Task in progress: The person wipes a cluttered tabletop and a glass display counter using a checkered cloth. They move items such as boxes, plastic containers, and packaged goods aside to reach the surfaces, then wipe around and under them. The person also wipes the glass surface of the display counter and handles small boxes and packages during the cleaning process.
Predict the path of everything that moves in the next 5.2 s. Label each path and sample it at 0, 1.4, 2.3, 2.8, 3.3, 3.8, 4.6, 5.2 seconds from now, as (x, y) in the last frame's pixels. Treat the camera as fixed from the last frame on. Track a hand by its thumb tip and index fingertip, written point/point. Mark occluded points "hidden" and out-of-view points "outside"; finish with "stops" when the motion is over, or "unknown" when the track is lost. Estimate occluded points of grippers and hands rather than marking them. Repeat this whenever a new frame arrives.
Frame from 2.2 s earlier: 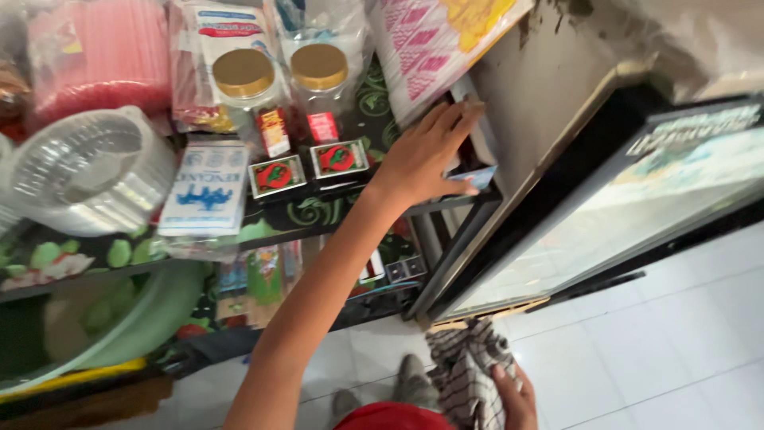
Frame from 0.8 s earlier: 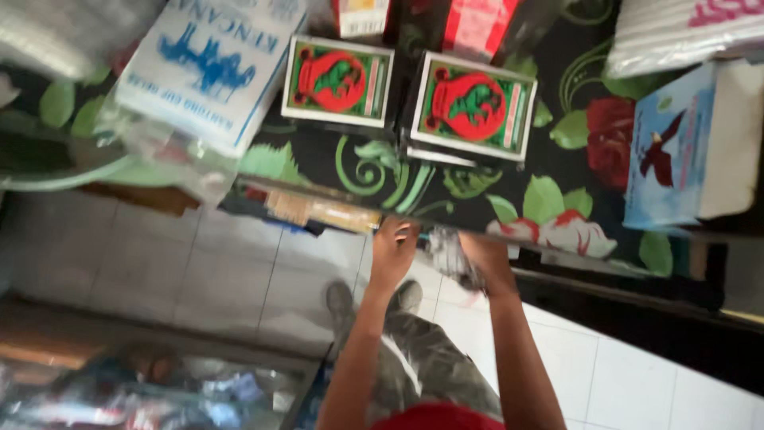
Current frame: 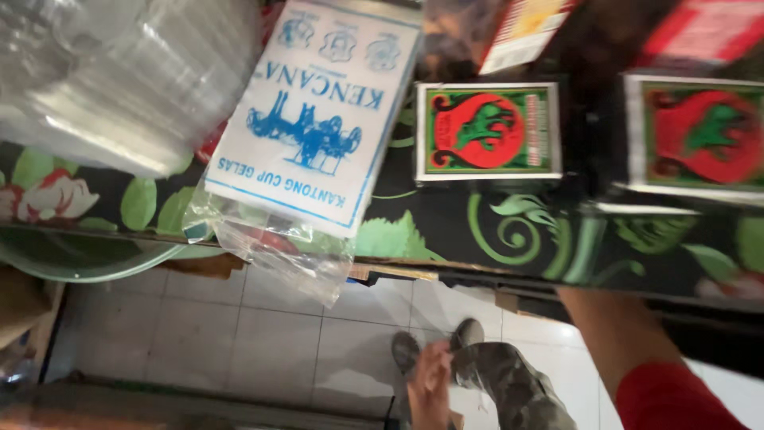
left hand: (444, 357)/(441, 343) outside outside outside outside outside outside outside
right hand: (515, 189)/(535, 180) outside outside outside outside outside outside outside

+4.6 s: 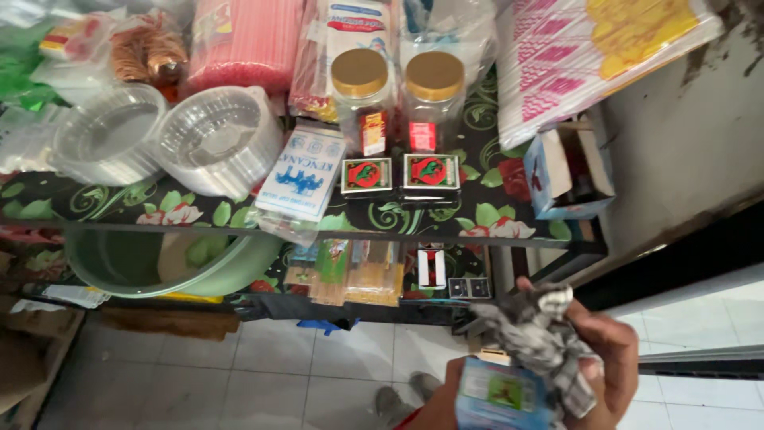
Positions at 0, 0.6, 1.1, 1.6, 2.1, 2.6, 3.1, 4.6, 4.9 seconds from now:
black and white checkered cloth: (537, 338) (506, 305) (514, 376) (557, 311) (504, 356) (600, 340) (538, 341) (576, 280) (531, 296)
closed blue box with eagle picture: (504, 398) (479, 352) (497, 318) (517, 343) (447, 345) (545, 362) (491, 340) (531, 347) (496, 335)
left hand: (482, 384)/(471, 336) (481, 386)/(440, 344) (499, 354)/(445, 306) (532, 390)/(470, 330) (476, 374)/(417, 325) (549, 401)/(489, 310) (511, 367)/(454, 323) (543, 381)/(488, 319) (500, 360)/(450, 322)
right hand: (563, 358)/(546, 335) (547, 334)/(540, 309) (518, 371)/(513, 313) (556, 333)/(582, 280) (514, 372)/(501, 329) (575, 338)/(585, 302) (544, 361)/(545, 314) (570, 320)/(588, 270) (532, 356)/(531, 316)

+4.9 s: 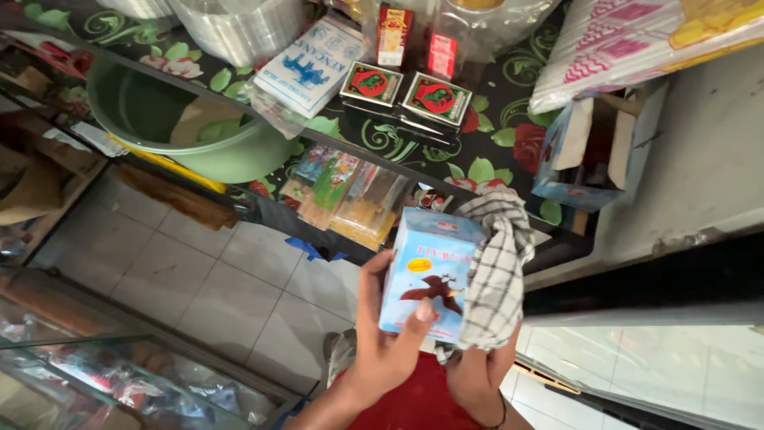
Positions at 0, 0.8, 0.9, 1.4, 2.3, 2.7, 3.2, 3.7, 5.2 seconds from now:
black and white checkered cloth: (494, 269) (515, 291) (495, 309) (492, 302) (494, 309) (486, 313) (470, 323) (482, 331) (436, 270)
closed blue box with eagle picture: (430, 277) (459, 309) (424, 280) (458, 255) (483, 214) (495, 171) (511, 146) stops
left hand: (426, 306)/(397, 256) (464, 356)/(426, 276) (446, 328)/(401, 252) (446, 315)/(408, 246) (467, 264)/(446, 200) (496, 218)/(463, 159) (483, 191)/(468, 147) (465, 227)/(447, 168) (388, 321)/(384, 313)
right hand: (469, 323)/(486, 288) (504, 310)/(509, 262) (470, 307)/(476, 260) (489, 280)/(502, 247) (492, 307)/(519, 264) (487, 331)/(506, 288) (472, 340)/(480, 292) (492, 345)/(492, 304) (433, 265)/(449, 249)

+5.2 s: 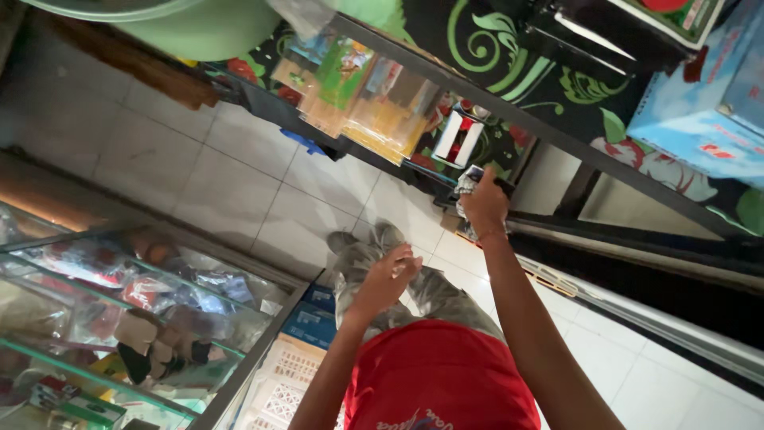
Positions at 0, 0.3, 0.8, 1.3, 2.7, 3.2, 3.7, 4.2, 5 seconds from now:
black and white checkered cloth: (468, 191) (465, 193) (461, 196) (465, 213) (475, 236) (500, 253) (480, 310) (432, 318) (423, 275)
small black pack with red and green label: hidden hidden hidden hidden (418, 235) (462, 283) (462, 323) (370, 392) (359, 418)
left hand: (418, 263)/(410, 248) (411, 266)/(403, 251) (409, 264)/(401, 248) (497, 160)/(503, 153) (420, 251)/(417, 231) (449, 316)/(453, 279) (459, 364)/(446, 311) (397, 394)/(349, 374) (359, 417)/(319, 405)
right hand: (465, 185)/(486, 166) (463, 188)/(487, 161) (455, 203)/(478, 172) (458, 222)/(482, 187) (463, 243)/(481, 209) (509, 259)/(504, 225) (481, 316)/(494, 274) (462, 330)/(451, 283) (445, 276)/(417, 256)

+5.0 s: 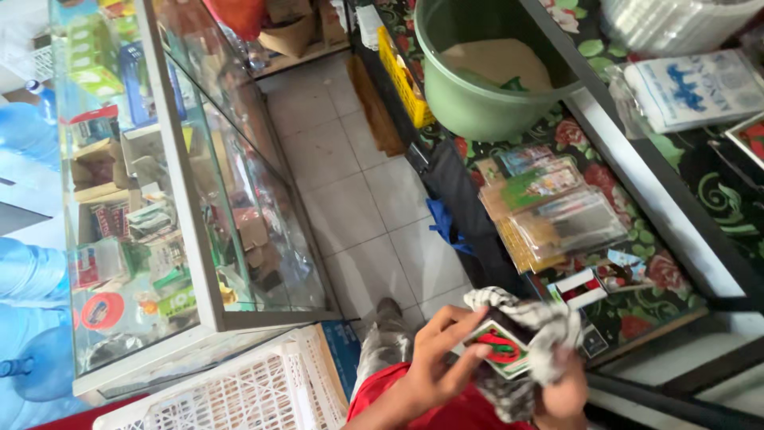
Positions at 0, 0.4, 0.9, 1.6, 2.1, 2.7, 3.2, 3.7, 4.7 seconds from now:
black and white checkered cloth: (535, 334) (554, 344) (558, 342) (609, 333) (460, 200) (414, 96) (429, 37) outside outside
small black pack with red and green label: (498, 344) (517, 308) outside outside hidden hidden hidden hidden hidden
left hand: (488, 349)/(485, 311) (490, 305)/(481, 271) (748, 123)/(753, 85) (620, 258)/(623, 208) (437, 205)/(438, 215) (388, 116)/(391, 112) (336, 8)/outside outside outside
right hand: (558, 343)/(536, 319) (542, 355)/(549, 321) (570, 357)/(577, 338) (588, 319)/(587, 309) (501, 207)/(502, 197) (422, 127)/(442, 112) (431, 37)/(446, 31) outside outside

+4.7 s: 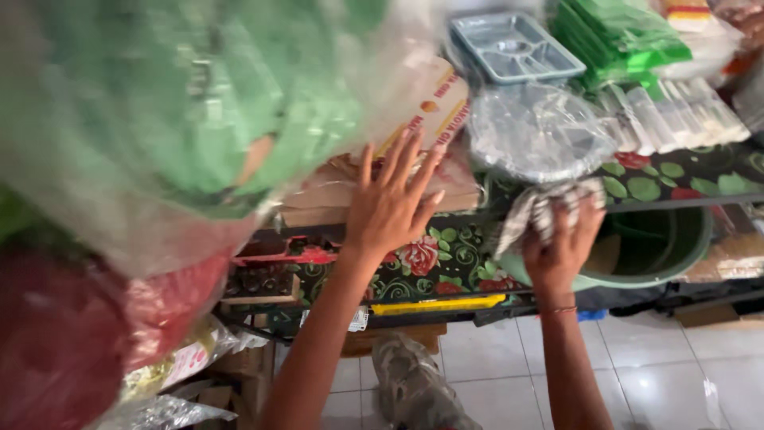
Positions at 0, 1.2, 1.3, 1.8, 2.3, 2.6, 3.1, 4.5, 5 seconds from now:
black and white checkered cloth: (547, 213) (618, 176) (666, 199) (730, 193) outside outside outside (579, 213) (551, 220)
left hand: (441, 192)/(438, 142) (630, 238)/(650, 208) (627, 233)/(644, 205) outside outside outside (730, 230)/(747, 191) (533, 186)/(539, 165) (537, 179)/(541, 160)
right hand: (535, 226)/(549, 200) (591, 220)/(604, 193) (666, 213)/(681, 190) (702, 213)/(717, 190) outside outside outside (578, 203)/(587, 185) (571, 201)/(580, 184)

